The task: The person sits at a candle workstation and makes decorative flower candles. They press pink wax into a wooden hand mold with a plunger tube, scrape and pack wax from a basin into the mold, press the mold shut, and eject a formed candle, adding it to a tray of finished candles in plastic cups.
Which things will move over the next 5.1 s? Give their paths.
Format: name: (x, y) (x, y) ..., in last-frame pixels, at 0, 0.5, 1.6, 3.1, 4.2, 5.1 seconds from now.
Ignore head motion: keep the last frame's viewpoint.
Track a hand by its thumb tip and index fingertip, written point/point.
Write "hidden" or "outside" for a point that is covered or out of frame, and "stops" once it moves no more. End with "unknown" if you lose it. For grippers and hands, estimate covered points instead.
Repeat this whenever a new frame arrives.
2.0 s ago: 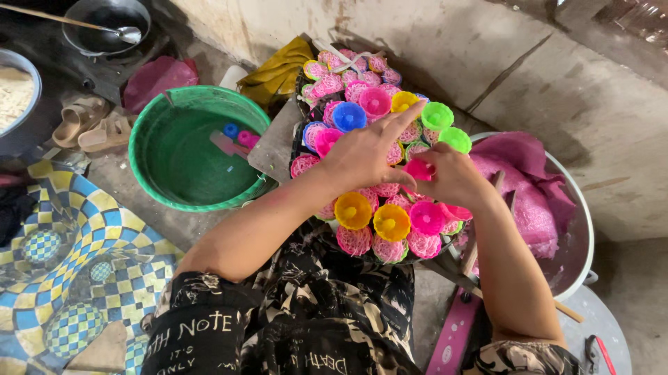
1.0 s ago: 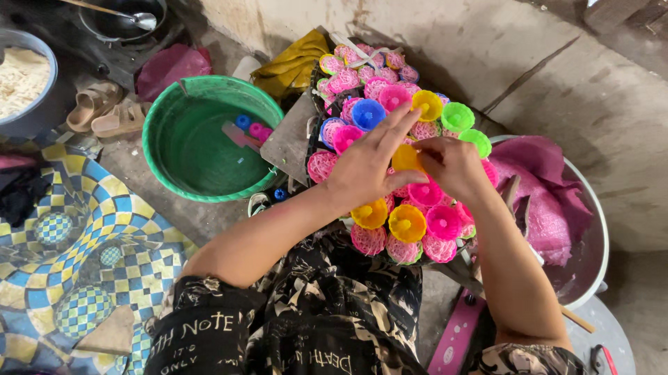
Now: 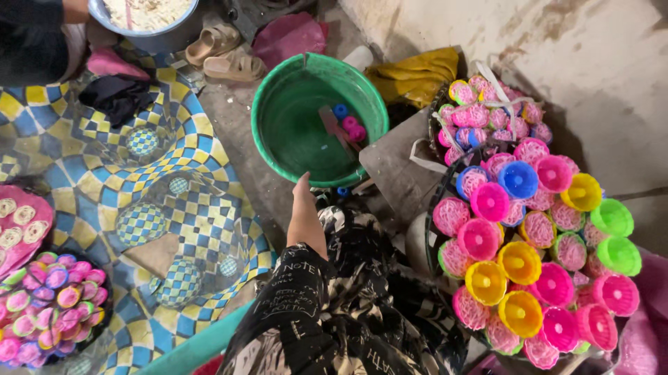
green plastic basin: (318, 120) (277, 118) (312, 185) (328, 179) (328, 179) (302, 168)
pink plastic spatula: (334, 125) (302, 134) (306, 216) (305, 226) (309, 228) (307, 214)
blue plastic cup mold: (340, 110) (319, 125) (346, 191) (282, 230) (317, 246) (318, 239)
pink plastic cup mold: (357, 133) (324, 154) (295, 263) hidden hidden (281, 256)
pink plastic cup mold: (350, 124) (322, 141) (317, 240) hidden (304, 237) (301, 247)
left hand: (307, 160)/(304, 175) (255, 165)/(255, 167) (163, 214)/(170, 209) (168, 223)/(171, 220) (166, 226)/(168, 224) (151, 220)/(154, 220)
right hand: (581, 290)/(592, 273) (585, 293)/(590, 270) (347, 208)/(350, 172) (289, 243)/(290, 216) (321, 261)/(314, 233) (315, 241)/(305, 239)

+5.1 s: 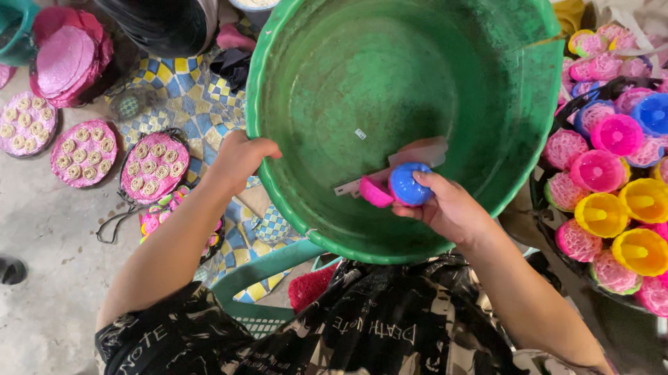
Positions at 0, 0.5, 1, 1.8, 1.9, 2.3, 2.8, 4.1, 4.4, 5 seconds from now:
green plastic basin: (402, 115) (341, 102) (408, 78) (415, 77) stops
pink plastic spatula: (402, 159) (387, 145) (428, 93) (437, 81) stops
blue plastic cup mold: (410, 183) outside outside outside outside outside outside outside outside outside
pink plastic cup mold: (376, 192) (612, 223) (648, 194) outside outside (636, 171) (618, 163) (627, 170) (629, 170) hidden
pink plastic cup mold: (395, 187) (659, 253) outside outside outside outside outside (658, 193) (664, 194) (653, 193)
left hand: (274, 149)/(275, 152) (276, 120)/(275, 118) (392, 110)/(388, 120) outside outside (619, 198)/(614, 157) (599, 191)/(605, 156) (613, 189)/(636, 158) (616, 187)/(643, 156) (632, 209)/outside
right hand: (408, 183)/(396, 184) outside/(663, 250) outside outside outside outside outside (643, 201)/outside (659, 204)/outside outside

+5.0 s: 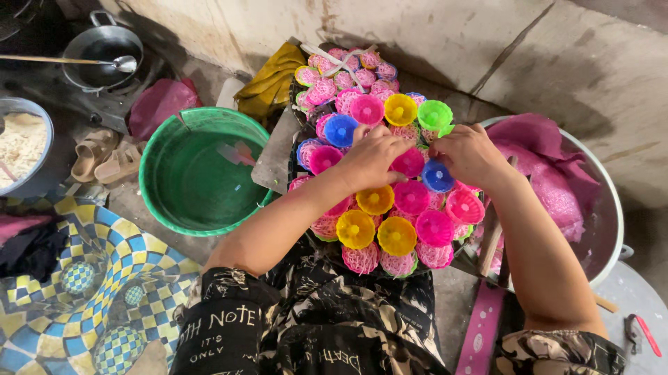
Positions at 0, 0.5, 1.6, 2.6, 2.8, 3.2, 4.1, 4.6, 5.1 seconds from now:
wooden press handle with metal barrel: (506, 260) (506, 260) (597, 250) (457, 216) (442, 211) (448, 214) (447, 224) (399, 215) (392, 198)
wooden press handle with white plunger: (493, 231) (493, 231) (633, 283) (407, 272) (387, 265) (373, 275) outside (280, 331) (299, 298)
left hand: (401, 183)/(411, 144) (401, 182)/(412, 140) (387, 197)/(390, 149) (345, 82)/(393, 58) (330, 85)/(371, 63) (342, 78)/(380, 66) (334, 63)/(383, 71) (277, 83)/(332, 66) (265, 72)/(320, 68)
right hand: (444, 162)/(433, 157) (438, 162)/(428, 156) (573, 305)/(587, 241) (563, 225)/(527, 237) (541, 224)/(516, 237) (535, 227)/(526, 252) (569, 270)/(526, 277) (483, 228)/(473, 248) (471, 215)/(464, 222)

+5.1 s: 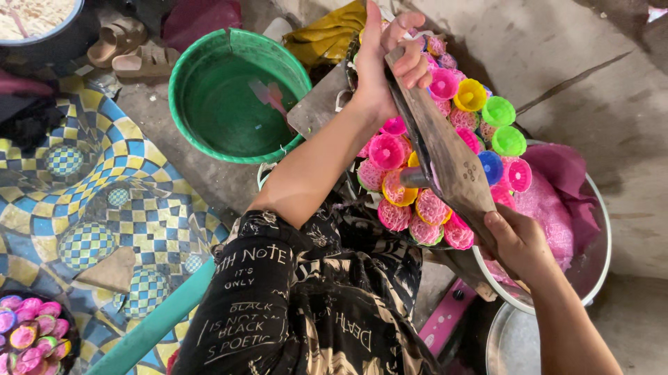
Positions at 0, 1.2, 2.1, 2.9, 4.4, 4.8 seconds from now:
wooden press handle with metal barrel: (430, 175) (440, 171) (339, 174) (330, 172) (386, 99) (290, 113)
wooden press handle with white plunger: (461, 172) (469, 177) (344, 155) (332, 152) (521, 174) (348, 123)
long wooden scraper stick: (547, 297) (547, 297) (547, 297) (547, 297) (547, 297) (505, 293)
left hand: (365, 8)/(419, 24) (402, 166)/(386, 170) (355, 178)/(354, 137) (344, 177)/(345, 142) (416, 134)/(429, 111) (276, 83)/(305, 73)
right hand: (490, 215)/(478, 221) (484, 226)/(465, 217) (405, 197)/(410, 188) (410, 191)/(410, 185) (533, 245)/(572, 218) (492, 287)/(497, 288)

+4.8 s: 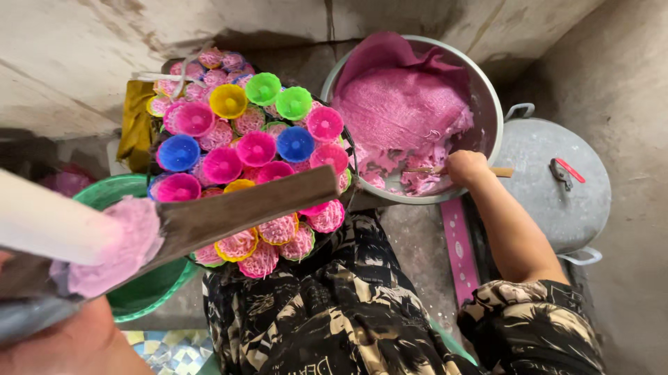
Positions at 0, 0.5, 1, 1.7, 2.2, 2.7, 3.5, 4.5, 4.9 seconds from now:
wooden press handle with metal barrel: (31, 318) hidden hidden (132, 138) (247, 111) (351, 110) (143, 107) (222, 125) (377, 124)
wooden press handle with white plunger: (120, 248) hidden hidden (298, 138) (355, 123) (386, 165) (324, 143) (343, 170) (369, 188)
long wooden scraper stick: (459, 171) (511, 147) (469, 176) (432, 191) (423, 183) (509, 139) (388, 170) (418, 175) (536, 132)
right hand: (448, 174)/(453, 170) (502, 146)/(498, 146) (438, 183)/(453, 182) (402, 197)/(409, 195) (401, 189)/(406, 187) (507, 151)/(503, 148) (377, 176)/(380, 175) (413, 188)/(406, 183) (543, 144)/(521, 138)

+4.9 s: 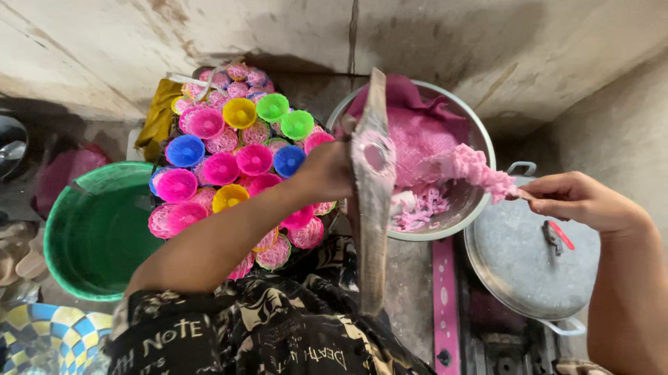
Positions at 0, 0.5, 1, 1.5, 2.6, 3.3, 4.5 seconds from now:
wooden press handle with metal barrel: (374, 161) (411, 178) (404, 148) (411, 154) (378, 122) (376, 128) (258, 184)
wooden press handle with white plunger: (356, 219) (379, 210) (380, 197) (385, 198) (379, 194) (376, 203) (342, 160)
long wooden scraper stick: (522, 194) (549, 151) (555, 151) (523, 155) (467, 190) (471, 156) (406, 261)
left hand: (373, 183)/(374, 165) (399, 185)/(397, 171) (392, 160)/(385, 147) (403, 168)/(396, 157) (384, 134)/(381, 116) (371, 140)/(374, 124) (274, 201)/(272, 157)
right hand: (528, 207)/(510, 197) (486, 174)/(488, 151) (539, 170)/(550, 148) (458, 165)/(468, 160) (445, 179)/(456, 168) (457, 160)/(463, 149) (368, 173)/(324, 148)

